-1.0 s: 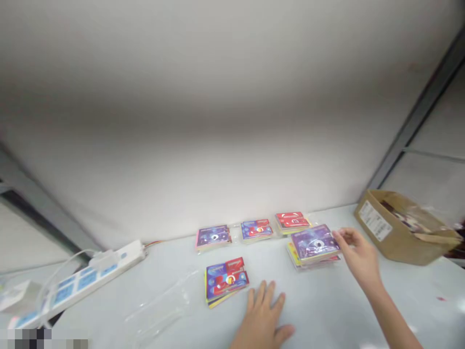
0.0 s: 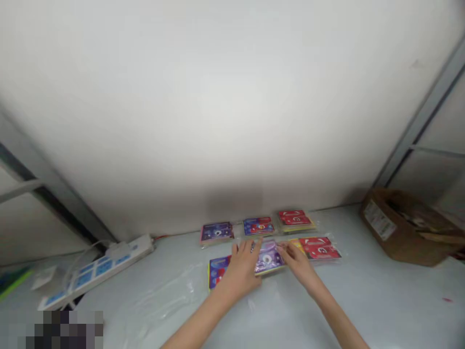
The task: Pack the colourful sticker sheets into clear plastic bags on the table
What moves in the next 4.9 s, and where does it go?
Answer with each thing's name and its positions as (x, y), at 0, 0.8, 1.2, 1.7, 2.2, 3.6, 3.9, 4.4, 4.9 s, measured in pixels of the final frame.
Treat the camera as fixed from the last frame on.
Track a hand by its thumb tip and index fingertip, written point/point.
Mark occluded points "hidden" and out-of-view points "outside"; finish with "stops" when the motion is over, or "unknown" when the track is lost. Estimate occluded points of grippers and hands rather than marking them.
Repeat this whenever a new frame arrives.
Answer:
purple-topped sticker sheet stack: (267, 258) (240, 248) (234, 254) (236, 259) (251, 271) (249, 269) (251, 271) stops
clear plastic bag: (268, 257) (243, 244) (237, 250) (239, 256) (253, 271) (249, 269) (249, 271) (248, 273) (242, 274)
left hand: (256, 276)/(264, 240) (240, 264)/(230, 231) (235, 271)/(225, 236) (238, 278)/(229, 241) (236, 290)/(249, 253) (238, 286)/(243, 247) (237, 291)/(241, 250) (235, 294)/(241, 254) (228, 294)/(233, 255)
right hand: (278, 247)/(275, 247) (251, 286)/(248, 266) (240, 317)/(242, 290) (256, 291)/(259, 269) (272, 255)/(267, 259) (265, 260)/(264, 264) (267, 260)/(266, 266) (271, 259)/(271, 266) (270, 261)/(270, 268)

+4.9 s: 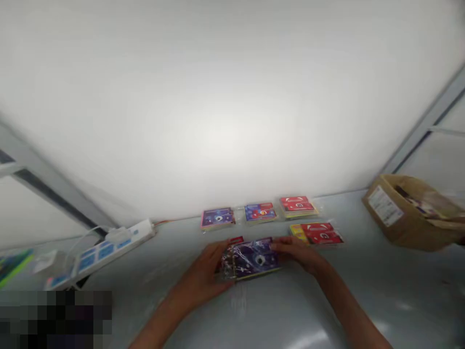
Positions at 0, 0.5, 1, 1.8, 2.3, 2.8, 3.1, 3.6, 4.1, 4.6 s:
purple-topped sticker sheet stack: (256, 258) (266, 247) (273, 251) (267, 254) (267, 252) (271, 251) (273, 251) (281, 254) (272, 253) (281, 249)
clear plastic bag: (245, 261) (222, 257) (204, 258) (197, 257) (201, 251) (205, 250) (203, 250) (204, 248) (204, 248) (211, 252)
left hand: (231, 279)/(235, 241) (211, 273)/(213, 238) (190, 277)/(190, 243) (187, 275)/(183, 242) (191, 271)/(185, 241) (194, 268)/(188, 240) (193, 269)/(186, 241) (194, 269)/(186, 241) (193, 270)/(184, 242) (202, 271)/(195, 240)
right hand: (273, 247)/(272, 253) (281, 238)/(278, 242) (286, 234)/(287, 240) (279, 241)/(279, 226) (244, 253)/(246, 233) (248, 249)/(244, 238) (252, 253)/(246, 245) (253, 250)/(251, 248) (283, 269)/(282, 273) (284, 273)/(283, 277)

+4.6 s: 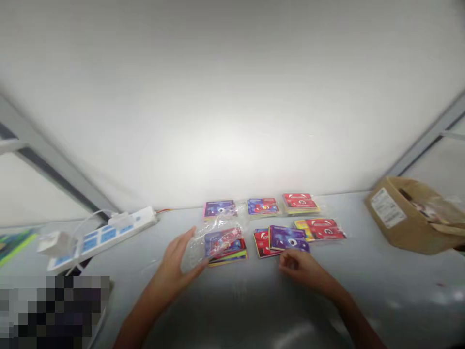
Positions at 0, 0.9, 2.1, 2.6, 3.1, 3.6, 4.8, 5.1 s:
purple-topped sticker sheet stack: (283, 241) (284, 238) (269, 236) (269, 236) (263, 237) stops
clear plastic bag: (213, 241) (286, 236) (274, 232) (273, 232) (274, 225) (265, 234) stops
left hand: (204, 259)/(197, 229) (281, 254)/(278, 226) (266, 257)/(272, 224) (272, 261)/(270, 215) (265, 240)/(264, 211) (256, 284)/(268, 264) (257, 320)/(260, 285) (250, 303)/(252, 272)
right hand: (284, 265)/(282, 269) (302, 240)/(295, 244) (286, 239)/(280, 238) (281, 239)/(274, 233) (291, 239)/(286, 231) (280, 280)/(275, 257) (262, 279)/(252, 274) (261, 265)/(251, 261)

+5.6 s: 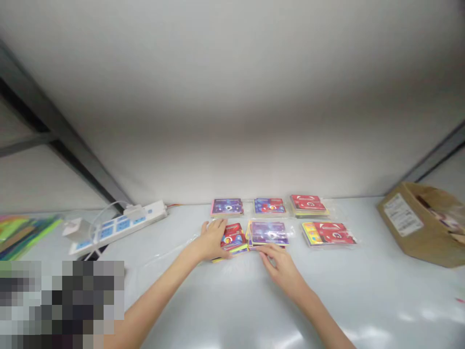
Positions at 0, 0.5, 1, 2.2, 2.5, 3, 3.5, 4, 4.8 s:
clear plastic bag: (161, 265) (161, 265) (161, 265) (161, 265) (161, 265) (177, 264) (225, 236) (221, 262) (221, 262)
bagged pack of blue and red stickers: (270, 206) (270, 206) (270, 206) (270, 206) (270, 206) (270, 206) (270, 206) (266, 205) (268, 195)
left hand: (231, 257)/(230, 222) (234, 245)/(235, 235) (230, 257)/(237, 232) (253, 250)/(251, 237) (243, 239)/(244, 221) (174, 273)/(184, 237) (224, 260)/(235, 220) (228, 210)/(229, 200) unknown
right hand: (263, 254)/(254, 249) (261, 252)/(257, 218) (261, 249)/(256, 225) (278, 234)/(277, 224) (279, 235)/(281, 223) (288, 233)/(291, 219) (291, 207)/(287, 201) (273, 214)/(263, 200) (273, 204)/(265, 192)

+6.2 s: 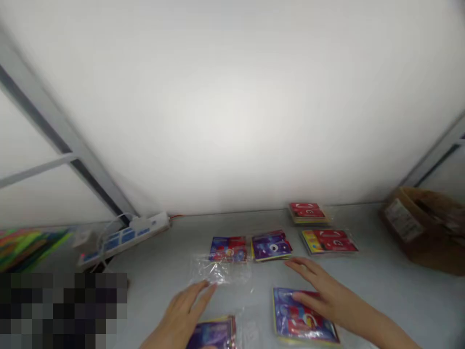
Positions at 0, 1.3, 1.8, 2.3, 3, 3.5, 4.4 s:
red and blue sticker sheet stack: (229, 249) (232, 246) (230, 218) (232, 214) stops
purple-topped sticker sheet stack: (272, 245) (268, 243) (261, 216) (261, 214) stops
clear plastic bag: (273, 243) (268, 241) (262, 214) (262, 212) stops
clear plastic bag: (222, 271) (224, 249) (223, 219) stops
bagged pack of purple stickers: (212, 334) (212, 307) (212, 307) (212, 307) (212, 307) (212, 307) hidden
bagged pack of blue and red stickers: (304, 315) (300, 306) stops
left hand: (213, 338)/(218, 281) (225, 260)/(241, 241) (230, 228)/(235, 215) (231, 218)/(231, 207) (242, 290)/(255, 266) (251, 245)/(254, 237) (256, 250)/(253, 229)
right hand: (298, 295)/(283, 264) (277, 254)/(263, 238) (267, 224)/(259, 212) (267, 221)/(260, 206) (265, 281)/(250, 268) (259, 237)/(250, 232) (262, 237)/(254, 227)

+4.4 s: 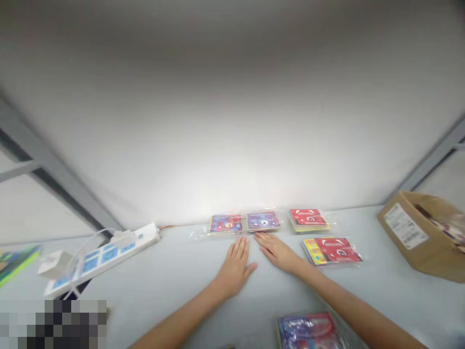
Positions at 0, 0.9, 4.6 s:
left hand: (257, 266)/(253, 241) (245, 261)/(250, 247) outside/(214, 300)
right hand: (263, 250)/(254, 239) (269, 257)/(258, 249) (242, 236)/(237, 240)

